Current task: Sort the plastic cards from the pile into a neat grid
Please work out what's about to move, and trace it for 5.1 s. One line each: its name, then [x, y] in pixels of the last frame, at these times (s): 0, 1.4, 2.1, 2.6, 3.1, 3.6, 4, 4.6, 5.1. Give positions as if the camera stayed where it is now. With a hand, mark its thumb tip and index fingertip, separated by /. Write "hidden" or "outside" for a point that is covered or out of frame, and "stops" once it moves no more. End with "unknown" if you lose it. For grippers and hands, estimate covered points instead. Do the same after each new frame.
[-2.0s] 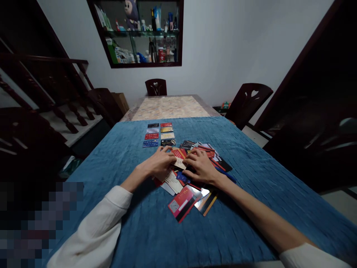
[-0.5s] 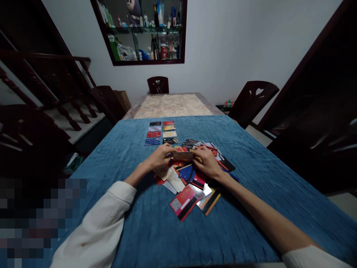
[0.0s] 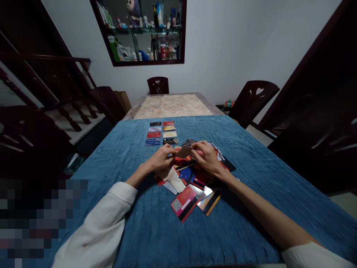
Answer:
beige plastic card: [185, 152] [179, 155] [175, 150] [176, 150] [177, 149] [177, 149] [176, 149] [173, 140] [171, 132]
left hand: [171, 158]/[177, 159] [173, 155]/[176, 155] [167, 151]/[170, 151] [169, 152]/[173, 147] [169, 154]/[173, 146] [170, 156]/[175, 144] [169, 156]/[174, 145] [166, 147]/[170, 137] [165, 139]/[167, 133]
right hand: [192, 150]/[189, 150] [180, 152]/[177, 151] [184, 154]/[180, 146] [185, 152]/[181, 146] [185, 151]/[182, 145] [185, 152]/[183, 145] [185, 152]/[181, 144] [181, 143]/[178, 137] [178, 136]/[176, 134]

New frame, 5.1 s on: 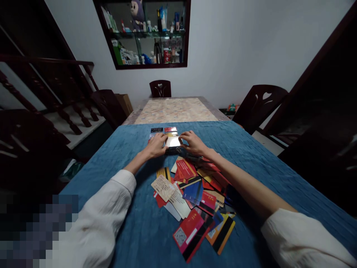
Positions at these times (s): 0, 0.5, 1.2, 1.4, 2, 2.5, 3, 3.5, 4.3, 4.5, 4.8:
left hand: [167, 147]/[169, 141] [165, 145]/[167, 142] [164, 146]/[165, 146] [164, 145]/[166, 147] [164, 145]/[167, 146] [169, 153]/[177, 149] [172, 165]/[185, 158] [176, 174]/[187, 168] [173, 177]/[184, 175] [175, 177]/[181, 179] [177, 178]/[180, 181]
right hand: [181, 145]/[179, 142] [179, 144]/[178, 143] [178, 145]/[177, 144] [178, 145]/[177, 144] [178, 144]/[177, 143] [184, 147]/[180, 144] [187, 158]/[185, 154] [185, 176]/[188, 170] [187, 185]/[188, 176] [189, 185]/[190, 178] [193, 182]/[190, 178]

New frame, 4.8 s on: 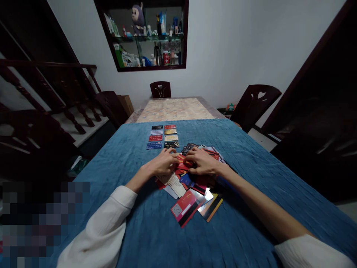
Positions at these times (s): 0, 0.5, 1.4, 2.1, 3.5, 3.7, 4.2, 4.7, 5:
red plastic card: [182, 160] [182, 159] [183, 158] [186, 151] [182, 157] [180, 155] [179, 154] stops
left hand: [175, 166]/[178, 170] [174, 159]/[181, 158] [174, 159]/[179, 158] [174, 159]/[181, 157] [175, 157]/[179, 156] [173, 155]/[177, 154] [171, 152]/[176, 151] [172, 154]/[176, 151] [173, 155]/[177, 150]
right hand: [189, 170]/[186, 167] [191, 158]/[188, 161] [192, 159]/[190, 160] [189, 150]/[187, 148] [187, 156]/[182, 152] [186, 157]/[181, 150] [186, 155]/[183, 148] [189, 154]/[184, 148] [189, 154]/[185, 147]

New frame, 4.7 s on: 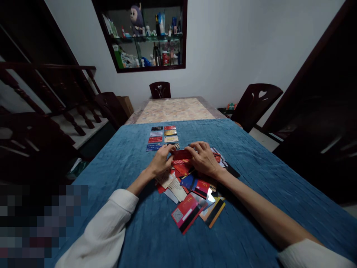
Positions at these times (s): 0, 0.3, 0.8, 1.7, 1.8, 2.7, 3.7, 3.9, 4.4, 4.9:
red plastic card: [181, 155] [181, 154] [183, 154] [180, 147] [179, 143] [170, 125] stops
left hand: [172, 156]/[176, 153] [173, 157]/[177, 151] [174, 159]/[177, 149] [174, 153]/[176, 143] [172, 151]/[175, 141] [165, 131]/[167, 126] [165, 130]/[166, 130] [164, 131]/[165, 131] [164, 131]/[167, 130] [165, 131]/[168, 129]
right hand: [190, 156]/[185, 150] [190, 155]/[186, 149] [188, 156]/[185, 149] [188, 150]/[183, 142] [187, 148]/[182, 140] [177, 129]/[174, 124] [175, 129]/[173, 128] [175, 129]/[173, 129] [175, 129]/[173, 129] [179, 129]/[175, 127]

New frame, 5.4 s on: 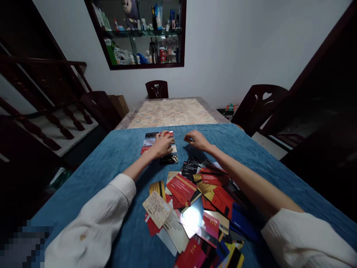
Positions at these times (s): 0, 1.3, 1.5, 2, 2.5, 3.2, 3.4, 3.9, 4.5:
dark blue plastic card: [244, 221] [244, 221] [241, 212] [224, 197] [221, 193] [219, 182] [219, 182] [218, 181] [220, 177]
left hand: [171, 148]/[175, 144] [240, 232]/[249, 219] [236, 225]/[236, 214] [221, 214]/[219, 201] [214, 204]/[216, 205] [205, 186]/[215, 186] [204, 186]/[216, 185] [204, 185]/[213, 185] [204, 183]/[211, 184]
right hand: [187, 140]/[184, 142] [228, 184]/[224, 182] [230, 188]/[225, 187] [234, 212]/[226, 196] [236, 206]/[227, 197] [234, 192]/[226, 188] [234, 192]/[226, 187] [235, 189]/[231, 190] [235, 178]/[230, 176]

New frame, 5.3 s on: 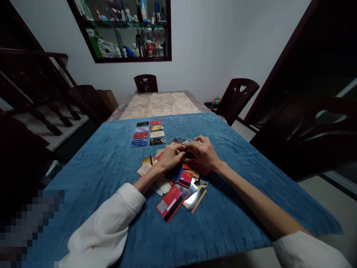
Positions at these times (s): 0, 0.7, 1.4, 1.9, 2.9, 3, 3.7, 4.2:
dark blue plastic card: [189, 154] [187, 150] [187, 149] [185, 149] [162, 147] [159, 146] [139, 142] [138, 144]
left hand: [183, 153]/[186, 152] [177, 150]/[179, 151] [177, 150]/[182, 146] [174, 152]/[180, 146] [156, 154]/[159, 143] [154, 153]/[157, 143] [133, 148]/[137, 140] [133, 149]/[136, 143]
right hand: [188, 148]/[184, 148] [194, 154]/[188, 145] [192, 153]/[190, 144] [191, 153]/[188, 144] [169, 153]/[166, 141] [167, 152]/[164, 140] [148, 146]/[145, 139] [146, 147]/[145, 143]

